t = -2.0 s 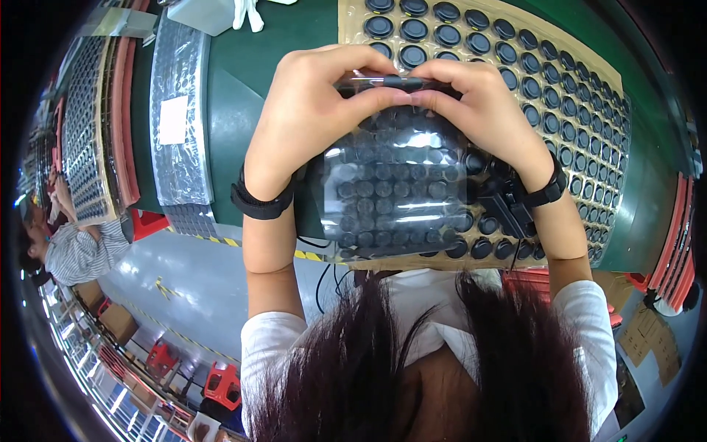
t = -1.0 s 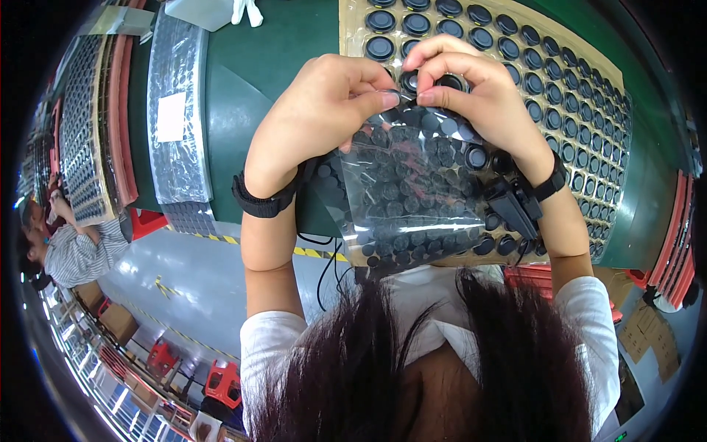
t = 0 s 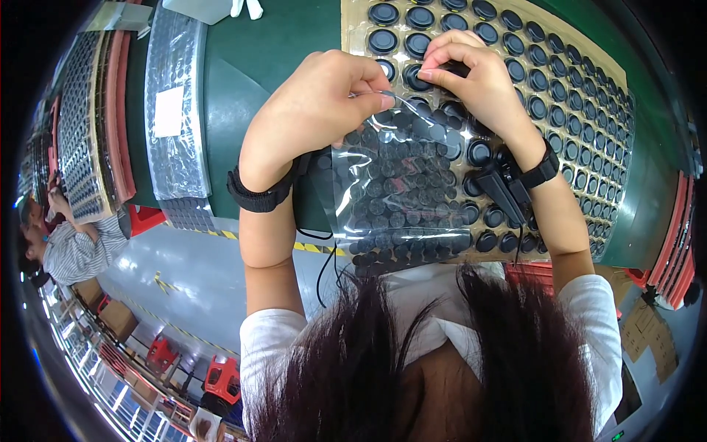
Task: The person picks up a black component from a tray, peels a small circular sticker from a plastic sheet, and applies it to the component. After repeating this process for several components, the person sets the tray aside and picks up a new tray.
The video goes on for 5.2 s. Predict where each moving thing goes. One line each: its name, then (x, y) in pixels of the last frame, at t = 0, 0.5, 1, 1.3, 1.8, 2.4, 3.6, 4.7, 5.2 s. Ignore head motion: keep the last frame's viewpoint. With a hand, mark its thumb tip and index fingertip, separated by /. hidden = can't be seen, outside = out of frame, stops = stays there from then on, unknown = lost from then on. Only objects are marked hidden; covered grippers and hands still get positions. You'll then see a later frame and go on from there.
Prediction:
clear plastic sheet of black round stickers: (400, 182) (399, 183) (399, 184) (399, 185) (393, 185) (391, 184) hidden (371, 191) (370, 192)
left hand: (386, 100)/(376, 99) (384, 99)/(373, 99) (382, 98)/(372, 98) (385, 96)/(376, 97) (378, 98)/(367, 100) (371, 96)/(361, 98) unknown
right hand: (426, 74)/(430, 67) (424, 74)/(429, 63) (426, 100)/(422, 76) (423, 107)/(422, 90) (420, 90)/(420, 78) (416, 98)/(420, 91) (389, 70)/(396, 60) stops

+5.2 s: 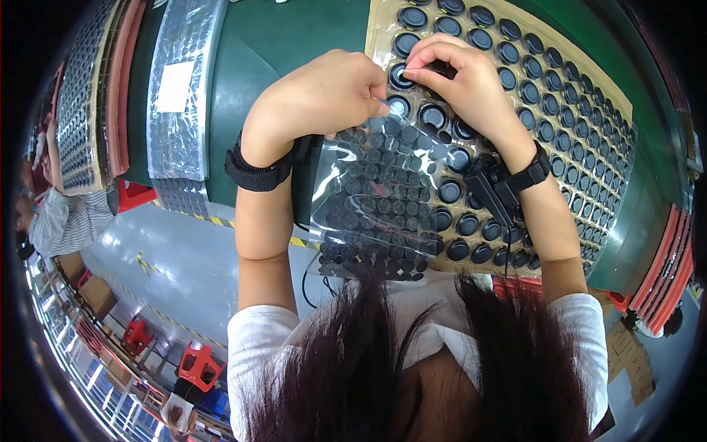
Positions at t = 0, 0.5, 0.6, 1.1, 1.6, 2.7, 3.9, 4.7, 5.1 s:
clear plastic sheet of black round stickers: (376, 193) (376, 193) (375, 192) (377, 193) (403, 215) (414, 210) (419, 212) (410, 210) (384, 202)
left hand: (382, 108)/(366, 111) (383, 107)/(366, 111) (383, 107)/(368, 110) (386, 117)/(378, 106) (384, 172)/(357, 141) (365, 205)/(367, 197) (370, 206)/(374, 202) (365, 204)/(369, 201) (307, 196)/(310, 174)
right hand: (412, 73)/(416, 67) (411, 73)/(419, 67) (410, 73)/(417, 62) (405, 64)/(410, 41) (389, 156)/(387, 147) (407, 95)/(410, 90) (403, 101)/(410, 92) (400, 87)/(403, 60) (424, 103)/(424, 72)

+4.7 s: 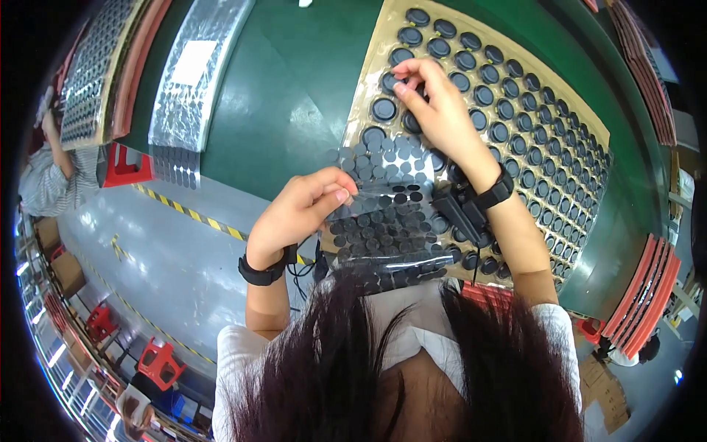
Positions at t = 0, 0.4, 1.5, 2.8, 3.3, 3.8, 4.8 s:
clear plastic sheet of black round stickers: (387, 215) (364, 205) (273, 76) stops
clear tray of black round components: (486, 149) (486, 149) (467, 153) (479, 154) (476, 156) (485, 167) (477, 157)
left hand: (346, 195)/(350, 194) (297, 172)/(303, 154) (155, 139)/(137, 138) (335, 172)/(329, 142) (338, 178)/(330, 147) (319, 173)/(319, 143) (330, 202)/(323, 167)
right hand: (392, 96)/(399, 73) (411, 110)/(414, 85) (551, 292)/(530, 302) (571, 258)/(577, 252) (583, 264)/(585, 257) (586, 264)/(587, 256) (584, 233)/(582, 230)

